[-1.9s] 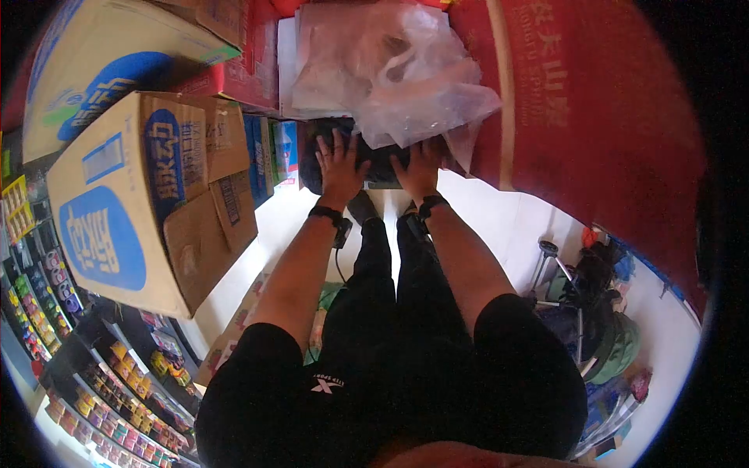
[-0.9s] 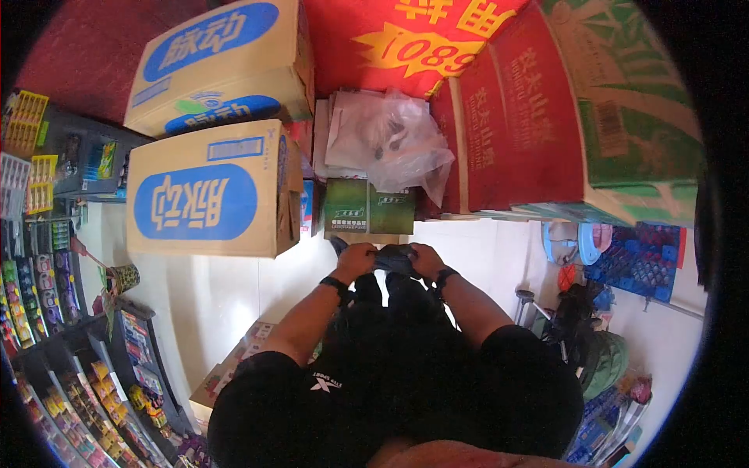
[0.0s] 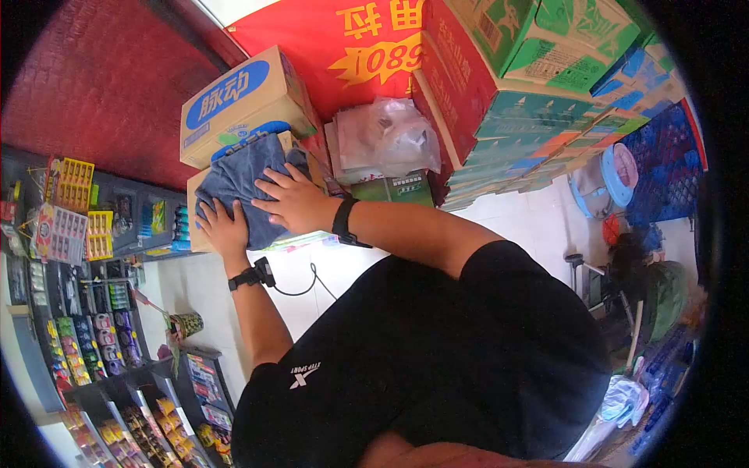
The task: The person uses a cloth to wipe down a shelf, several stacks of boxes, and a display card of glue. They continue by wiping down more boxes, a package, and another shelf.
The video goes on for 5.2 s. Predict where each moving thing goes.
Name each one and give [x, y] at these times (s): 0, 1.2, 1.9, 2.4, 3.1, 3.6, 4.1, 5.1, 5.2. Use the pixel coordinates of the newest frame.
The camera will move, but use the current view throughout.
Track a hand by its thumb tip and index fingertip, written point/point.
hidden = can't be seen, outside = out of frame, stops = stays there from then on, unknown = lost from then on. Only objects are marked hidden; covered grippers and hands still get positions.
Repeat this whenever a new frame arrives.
dark gray-blue cloth: [248, 187] [252, 180] [236, 189] [223, 219] [223, 210] [222, 206] [213, 213] [196, 215] [192, 217]
left hand: [236, 203]/[212, 199] [244, 205]/[224, 194] [222, 185]/[204, 173] [219, 245]/[203, 227] [193, 218]/[188, 211] [234, 216]/[209, 208] [198, 215]/[182, 210] [189, 248]/[201, 232] [181, 242]/[191, 224]
right hand: [273, 221]/[255, 204] [273, 217]/[270, 190] [259, 215]/[255, 195] [247, 246]/[240, 232] [236, 243]/[224, 194] [232, 227]/[221, 191] [224, 224]/[217, 198] [202, 243]/[190, 215] [197, 241]/[189, 212]

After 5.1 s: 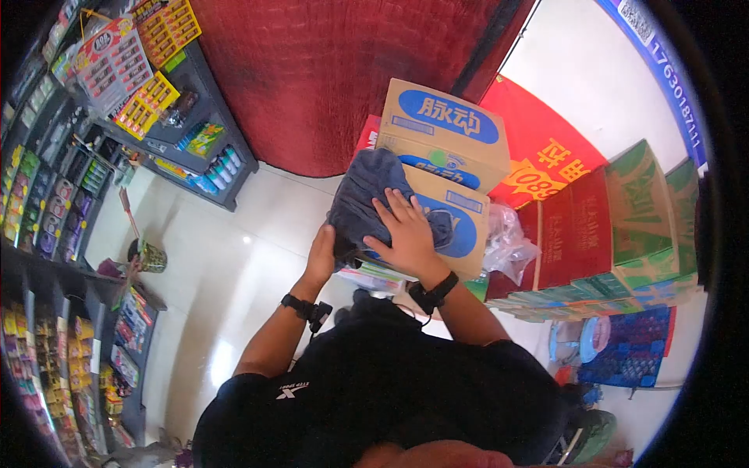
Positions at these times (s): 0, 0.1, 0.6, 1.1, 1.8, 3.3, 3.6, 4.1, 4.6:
dark gray-blue cloth: [372, 201] [368, 199] [372, 194] [368, 188] [365, 198] [213, 159] [207, 130] [159, 92] [102, 92]
left hand: [325, 224]/[341, 215] [326, 213]/[340, 200] [350, 204]/[360, 196] [334, 195]/[351, 198] [347, 191]/[358, 178] [193, 140]/[192, 137] [184, 127]/[185, 121] [141, 118]/[136, 108] [97, 125]/[91, 118]
right hand: [370, 238]/[378, 199] [363, 230]/[375, 194] [362, 222]/[376, 188] [359, 208]/[374, 177] [334, 231]/[367, 212] [249, 160]/[255, 163] [240, 123]/[244, 119] [168, 82]/[176, 66] [100, 97]/[105, 63]

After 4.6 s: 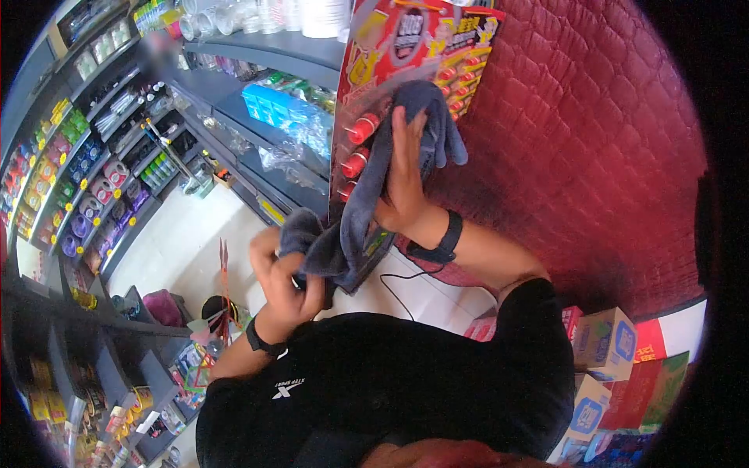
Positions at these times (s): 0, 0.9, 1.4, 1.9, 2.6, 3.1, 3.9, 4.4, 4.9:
dark gray-blue cloth: [365, 197] [353, 150] [368, 174] [395, 147] [397, 141] [383, 163] [383, 168] [378, 164] [389, 190]
red 808 glue display card: [384, 99] [386, 95] [371, 97] [366, 90] [355, 90] [356, 90] [347, 94] [358, 93] [361, 102]
left hand: [321, 269]/[314, 254] [312, 184]/[312, 163] [313, 181]/[305, 159] [314, 173]/[302, 155] [319, 168]/[315, 167] [324, 180]/[319, 177] [313, 185]/[307, 181] [319, 191]/[315, 178] [312, 191]/[304, 181]
right hand: [351, 203]/[390, 108] [324, 193]/[291, 164] [341, 198]/[344, 156] [376, 142]/[406, 86] [408, 117]/[447, 70] [378, 154]/[411, 112] [406, 131]/[428, 93] [376, 153]/[400, 110] [404, 164]/[437, 127]

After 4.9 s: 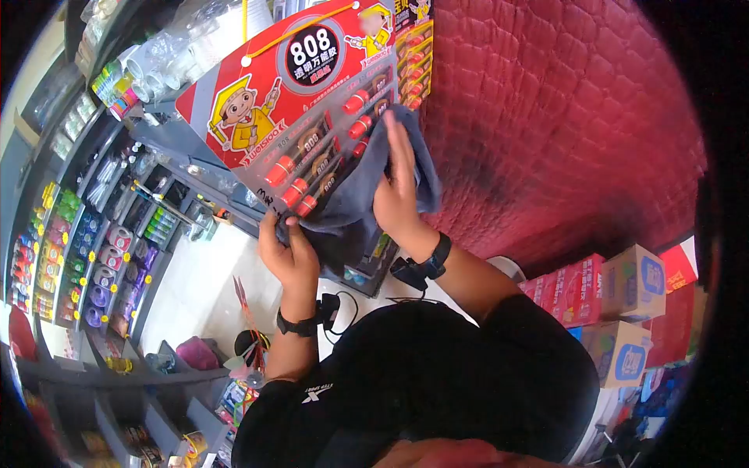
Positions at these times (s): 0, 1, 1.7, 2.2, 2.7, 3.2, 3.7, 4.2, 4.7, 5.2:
dark gray-blue cloth: [360, 193] [348, 197] [339, 226] [315, 253] [322, 269] [313, 282] [313, 283] [328, 275] [322, 261] [265, 236]
left hand: [288, 214]/[278, 207] [298, 199]/[290, 191] [304, 220]/[296, 205] [296, 222]/[288, 200] [282, 251]/[284, 238] [283, 270]/[277, 255] [263, 264]/[255, 253] [292, 264]/[282, 263] [287, 245]/[279, 241] [236, 216]/[231, 212]
right hand: [369, 163]/[390, 116] [358, 157]/[373, 126] [343, 235]/[343, 186] [316, 268]/[305, 228] [352, 269]/[347, 228] [355, 265]/[345, 248] [354, 297]/[355, 287] [384, 279]/[391, 277] [363, 277]/[371, 273] [305, 266]/[306, 259]

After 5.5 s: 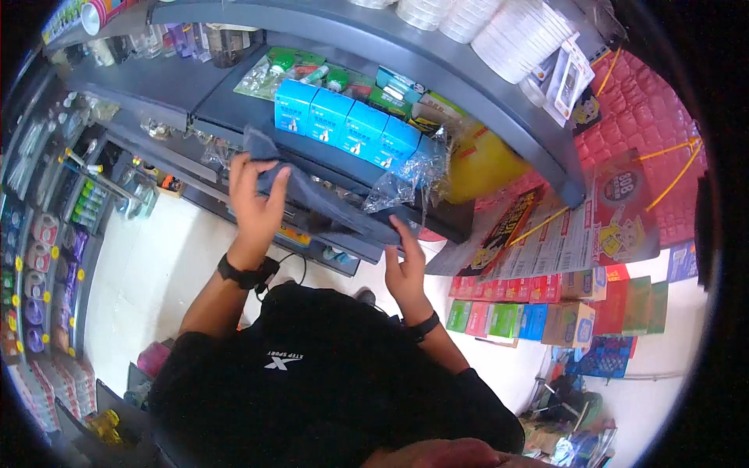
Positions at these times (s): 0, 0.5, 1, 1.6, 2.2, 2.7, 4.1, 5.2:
dark gray-blue cloth: [330, 208] [360, 203] [308, 182] [364, 196] [290, 174] [300, 169] [293, 161] [364, 183]
left hand: [286, 171]/[274, 165] [348, 191]/[356, 172] [271, 152]/[273, 133] [362, 202]/[373, 185] [271, 168]/[281, 147] [271, 166]/[279, 143] [273, 173]/[281, 153] [352, 207]/[376, 185]
right hand: [390, 247]/[394, 221] [418, 240]/[448, 216] [332, 220]/[351, 176] [384, 238]/[403, 204] [297, 213]/[310, 161] [322, 209]/[330, 163] [299, 202]/[300, 163] [403, 222]/[410, 205]

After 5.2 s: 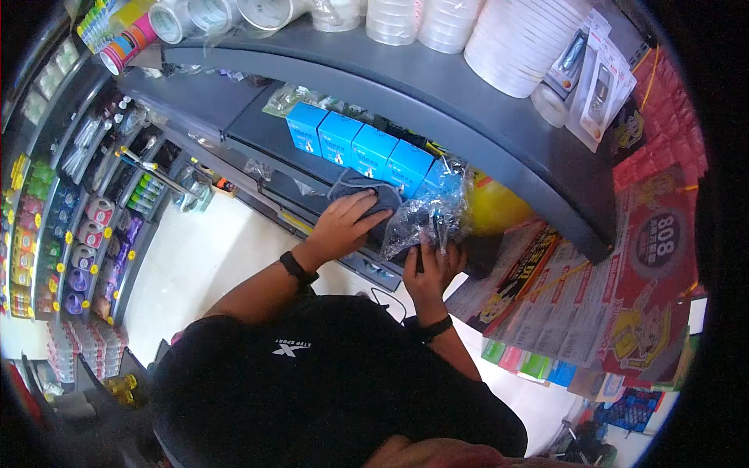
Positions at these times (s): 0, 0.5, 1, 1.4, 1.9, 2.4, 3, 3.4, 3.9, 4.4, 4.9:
dark gray-blue cloth: [377, 208] [340, 200] [328, 195] [295, 179] [342, 203] [401, 237] [324, 196] [301, 179] [359, 205] [312, 184] [229, 149]
left hand: [364, 231]/[387, 211] [331, 209]/[339, 183] [304, 198]/[319, 186] [267, 178]/[277, 157] [325, 214]/[338, 188] [391, 257]/[411, 232] [313, 207]/[327, 179] [281, 180]/[278, 149] [354, 227]/[354, 198] [305, 202]/[305, 175] [217, 164]/[207, 132]
right hand: [415, 251]/[424, 234] [411, 248]/[423, 235] [360, 222]/[376, 205] [309, 209]/[316, 183] [355, 229]/[355, 200] [419, 260]/[426, 239] [330, 224]/[335, 191] [314, 219]/[311, 183] [362, 239]/[365, 202] [309, 223]/[311, 183] [235, 188]/[234, 145]

